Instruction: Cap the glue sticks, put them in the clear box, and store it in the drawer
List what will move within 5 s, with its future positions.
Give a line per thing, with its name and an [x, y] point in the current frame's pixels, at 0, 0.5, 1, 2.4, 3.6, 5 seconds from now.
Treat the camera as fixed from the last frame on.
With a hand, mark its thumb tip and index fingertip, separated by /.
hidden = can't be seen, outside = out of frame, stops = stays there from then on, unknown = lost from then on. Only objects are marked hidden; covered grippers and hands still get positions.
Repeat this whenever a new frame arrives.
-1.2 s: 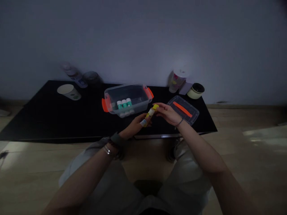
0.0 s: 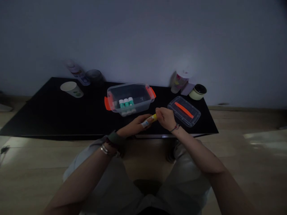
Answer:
clear plastic box with orange latches: [130, 99] [130, 99] [130, 99] [130, 99] [130, 99] [151, 106]
clear lid with orange handle: [184, 111] [184, 111] [184, 111] [184, 111] [184, 111] [185, 90]
yellow glue stick: [150, 121] [150, 118] [151, 116] [164, 101] [150, 110] [162, 110]
yellow glue stick cap: [155, 116] [154, 114] [155, 111] [170, 97] hidden [161, 107]
left hand: [154, 119]/[152, 125] [154, 117]/[153, 120] [154, 116]/[153, 113] [125, 111]/[126, 107] [138, 119]/[141, 117] [127, 100]/[136, 99]
right hand: [155, 110]/[157, 118] [154, 106]/[156, 116] [154, 104]/[156, 113] [167, 97]/[169, 94] [146, 105]/[148, 104] [188, 95]/[190, 92]

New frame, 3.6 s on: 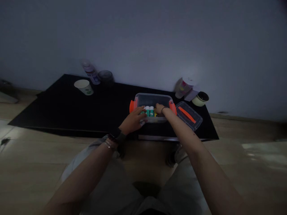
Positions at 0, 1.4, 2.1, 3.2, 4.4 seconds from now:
clear plastic box with orange latches: [153, 108] [156, 108] hidden [159, 110] [159, 110]
clear lid with orange handle: [188, 116] [192, 96] [160, 105] stops
yellow glue stick: [156, 113] [169, 113] stops
left hand: [145, 120]/[147, 118] [137, 101]/[144, 101] unknown
right hand: [151, 108]/[153, 106] [193, 101]/[194, 98] [161, 105]/[160, 103] [163, 104]/[167, 97] [174, 105]/[177, 105]

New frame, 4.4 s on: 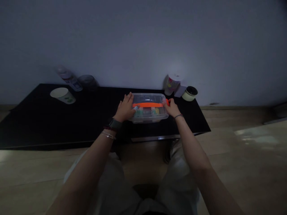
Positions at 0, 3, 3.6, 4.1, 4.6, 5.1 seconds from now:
clear plastic box with orange latches: [148, 110] [148, 110] [148, 110] [148, 110] [148, 110] [149, 117]
white-fronted drawer: [161, 138] [168, 141] [169, 152] [170, 164] [167, 174] [173, 206]
left hand: [138, 106]/[134, 94] [137, 136]/[144, 131] [141, 149]/[148, 144] [144, 155]/[151, 149] [145, 164]/[151, 160] [146, 173]/[151, 170]
right hand: [163, 103]/[166, 103] [159, 138]/[159, 138] unknown

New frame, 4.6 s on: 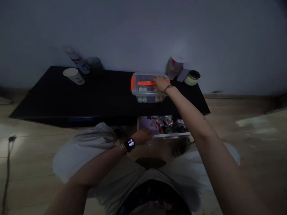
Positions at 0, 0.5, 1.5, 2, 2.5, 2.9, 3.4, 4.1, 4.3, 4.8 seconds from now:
clear plastic box with orange latches: [150, 90] [152, 96] [155, 124] [156, 136] [155, 128] [155, 121] stops
clear lid with orange handle: [150, 84] [153, 89] [155, 121] [156, 134] [155, 126] [155, 119] stops
white-fronted drawer: [168, 135] [172, 152] [172, 152] [172, 152] [172, 152] [172, 150] [177, 130] [177, 115] [172, 115] [172, 115]
left hand: [148, 139]/[153, 136] [149, 146]/[154, 144] [151, 155]/[155, 152] [151, 153]/[155, 152] [151, 154]/[155, 151] [150, 147]/[156, 139] [146, 126]/[146, 113] [141, 119]/[144, 111] [141, 117]/[143, 112] [139, 116]/[143, 112]
right hand: [154, 86]/[151, 83] [155, 92]/[157, 87] unknown

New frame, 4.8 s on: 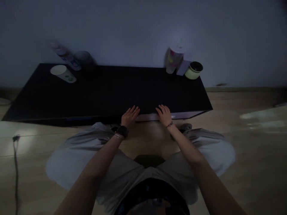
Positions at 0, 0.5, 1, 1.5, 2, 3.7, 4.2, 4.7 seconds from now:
clear plastic box with orange latches: [152, 126] [152, 126] [152, 126] [152, 126] [152, 126] [152, 126] [152, 126] [153, 135]
clear lid with orange handle: [152, 124] [152, 124] [152, 124] [152, 124] [152, 124] [152, 124] [152, 124] [153, 133]
white-fronted drawer: [170, 116] [170, 116] [170, 116] [170, 116] [170, 116] [172, 127] [166, 135] [167, 142]
left hand: [136, 115]/[141, 110] [136, 120]/[140, 112] [88, 63]/[92, 51] [113, 84]/[113, 76] [113, 84]/[113, 75] [141, 129]/[147, 125] [143, 136]/[145, 136] [142, 144]/[147, 141]
right hand: [158, 114]/[155, 109] [157, 120]/[155, 111] [180, 76]/[169, 66] [164, 89]/[165, 77] [166, 88]/[169, 75] [153, 128]/[155, 131] unknown

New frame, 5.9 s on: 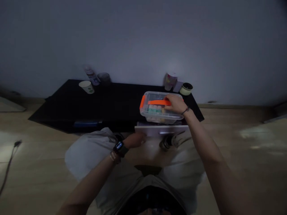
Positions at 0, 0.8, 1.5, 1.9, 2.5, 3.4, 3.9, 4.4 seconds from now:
clear plastic box with orange latches: [161, 110] [148, 96] [148, 97] [148, 97] [147, 98] [147, 97] [143, 100] [138, 95]
clear lid with orange handle: [161, 104] [148, 93] [148, 94] [148, 94] [148, 95] [147, 96] [146, 90] [171, 88]
white-fronted drawer: [165, 130] [158, 123] stops
left hand: [142, 141]/[146, 139] [133, 90]/[134, 95] [132, 94]/[132, 93] [130, 95]/[132, 96] [132, 99]/[129, 92] [130, 99]/[133, 92] [130, 99]/[131, 93] [126, 97]/[123, 92]
right hand: [164, 107]/[164, 102] [150, 96]/[149, 93] [162, 92]/[164, 94] [164, 93]/[164, 95] [148, 91]/[149, 92] [144, 94]/[147, 93] [145, 85]/[147, 87] [170, 83]/[172, 86]

